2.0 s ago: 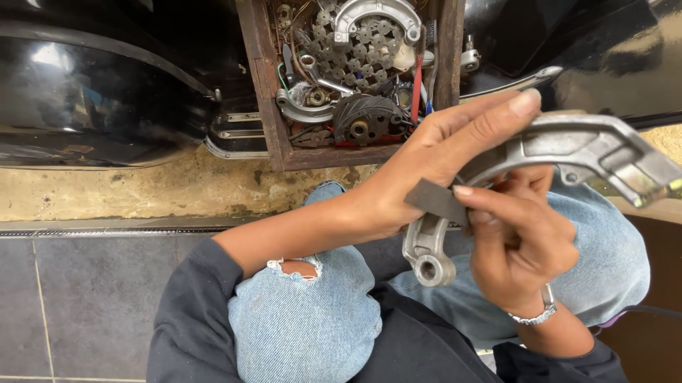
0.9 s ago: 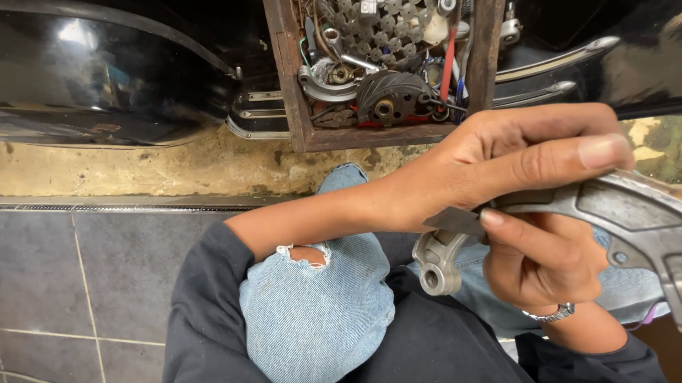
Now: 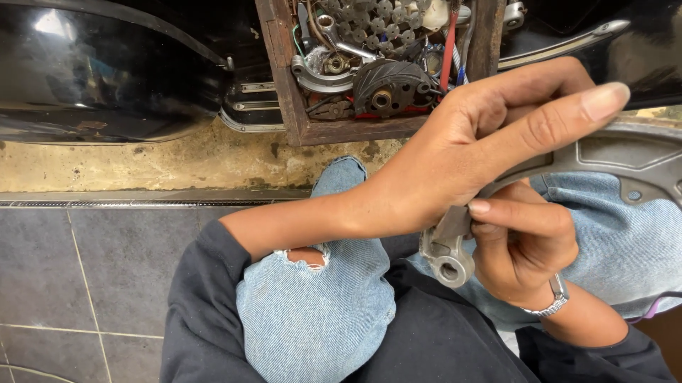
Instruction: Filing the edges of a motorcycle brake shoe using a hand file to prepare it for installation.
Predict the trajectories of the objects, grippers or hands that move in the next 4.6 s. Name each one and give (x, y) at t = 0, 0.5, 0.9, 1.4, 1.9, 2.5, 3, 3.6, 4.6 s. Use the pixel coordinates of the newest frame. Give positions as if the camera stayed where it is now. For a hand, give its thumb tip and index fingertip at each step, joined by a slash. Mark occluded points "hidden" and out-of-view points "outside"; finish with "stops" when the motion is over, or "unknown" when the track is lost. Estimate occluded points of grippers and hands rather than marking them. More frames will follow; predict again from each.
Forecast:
curved metal brake shoe: (565, 154) (566, 131) (559, 106) (568, 101) (573, 106) (609, 135) (530, 166) (406, 67) (505, 96)
dark sandpaper strip: (454, 226) (465, 207) (498, 172) (485, 206) (485, 202) (627, 88) (530, 100) hidden hidden
red-handled wire brush: (450, 45) (450, 45) (450, 45) (450, 45) (450, 45) (450, 45) (450, 45) (450, 45) outside
left hand: (585, 112)/(597, 148) (562, 106)/(587, 123) (522, 90)/(537, 83) (522, 94)/(534, 80) (533, 99)/(540, 86) (578, 143)/(562, 105) (558, 125)/(587, 104) (389, 31)/(441, 37) (475, 56)/(555, 22)
right hand: (481, 212)/(485, 209) (497, 209)/(519, 189) (532, 180)/(529, 168) (535, 193)/(520, 194) (537, 188)/(521, 192) (648, 124)/(641, 109) (523, 130)/(597, 84) (501, 81)/(506, 66) outside/(548, 4)

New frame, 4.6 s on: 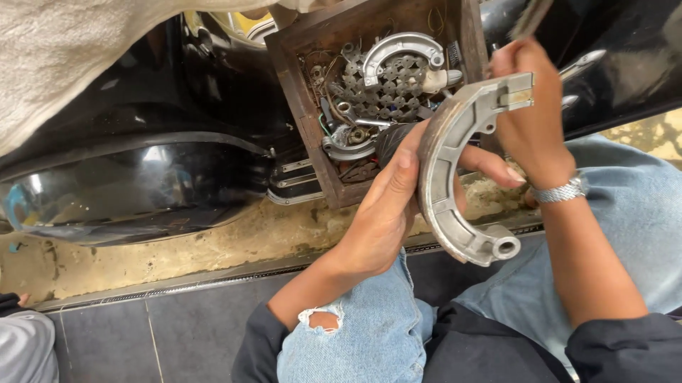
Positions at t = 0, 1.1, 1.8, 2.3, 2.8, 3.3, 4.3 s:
curved metal brake shoe: (440, 165) (413, 164) (401, 146) (388, 142) (428, 162) (412, 147) (468, 182)
red-handled wire brush: (527, 23) (476, 179) (477, 207) (451, 221) (484, 217) (554, 191) (501, 228)
left hand: (400, 149)/(472, 104) (409, 144)/(432, 125) (396, 142)/(406, 117) (383, 124)/(400, 105) (425, 151)/(438, 109) (397, 128)/(407, 93) (459, 172)/(431, 145)
right hand: (498, 59)/(498, 66) (502, 182)/(483, 174) (507, 206)/(478, 202) (485, 218)/(459, 216) (513, 217)/(498, 205) (569, 196)/(556, 185) (536, 236)/(523, 226)

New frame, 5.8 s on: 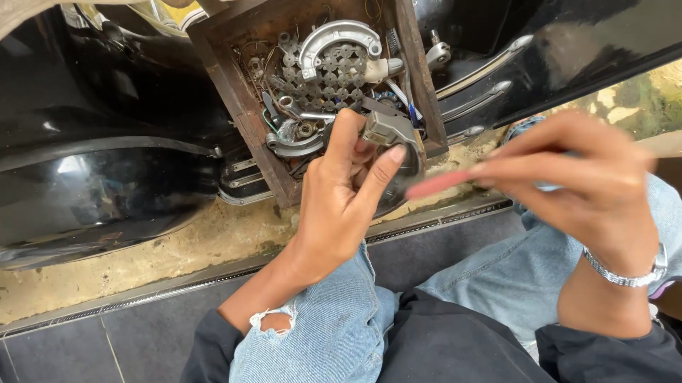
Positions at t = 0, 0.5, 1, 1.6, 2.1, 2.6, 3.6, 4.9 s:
curved metal brake shoe: (408, 160) (406, 169) (417, 178) (440, 179) (484, 141) (414, 202) (393, 118) (486, 171)
dark sandpaper strip: (378, 106) (378, 106) (378, 106) (378, 106) (378, 106) (378, 106) hidden outside
red-handled wire brush: (458, 179) (563, 98) (476, 226) (490, 154) (532, 118) (417, 183) hidden (422, 62)
left hand: (397, 156)/(383, 133) (394, 160)/(381, 136) (382, 160)/(369, 119) (384, 156)/(366, 141) (367, 156)/(370, 123) (397, 163)/(444, 181) (343, 101)/(429, 108) (442, 168)/(512, 199)
right hand: (485, 178)/(484, 167) (575, 112)/(587, 98) (494, 225)/(484, 209) (467, 204)/(452, 157) (507, 145)/(521, 142) (427, 204)/(417, 176) (410, 87)/(405, 79) outside

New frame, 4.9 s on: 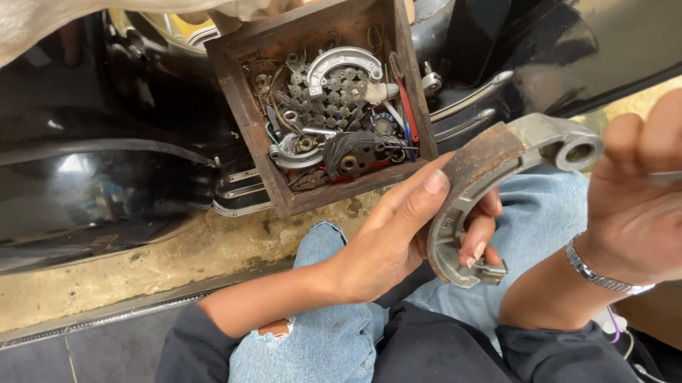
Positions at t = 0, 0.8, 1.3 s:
curved metal brake shoe: (474, 176) (444, 184) (445, 180)
dark sandpaper strip: (666, 176) (482, 178) (461, 182)
left hand: (438, 172)/(496, 200) (421, 179)/(469, 173) (422, 161)/(462, 202)
right hand: outside/(676, 168) (489, 175)/(489, 136) (465, 173)/(468, 148)

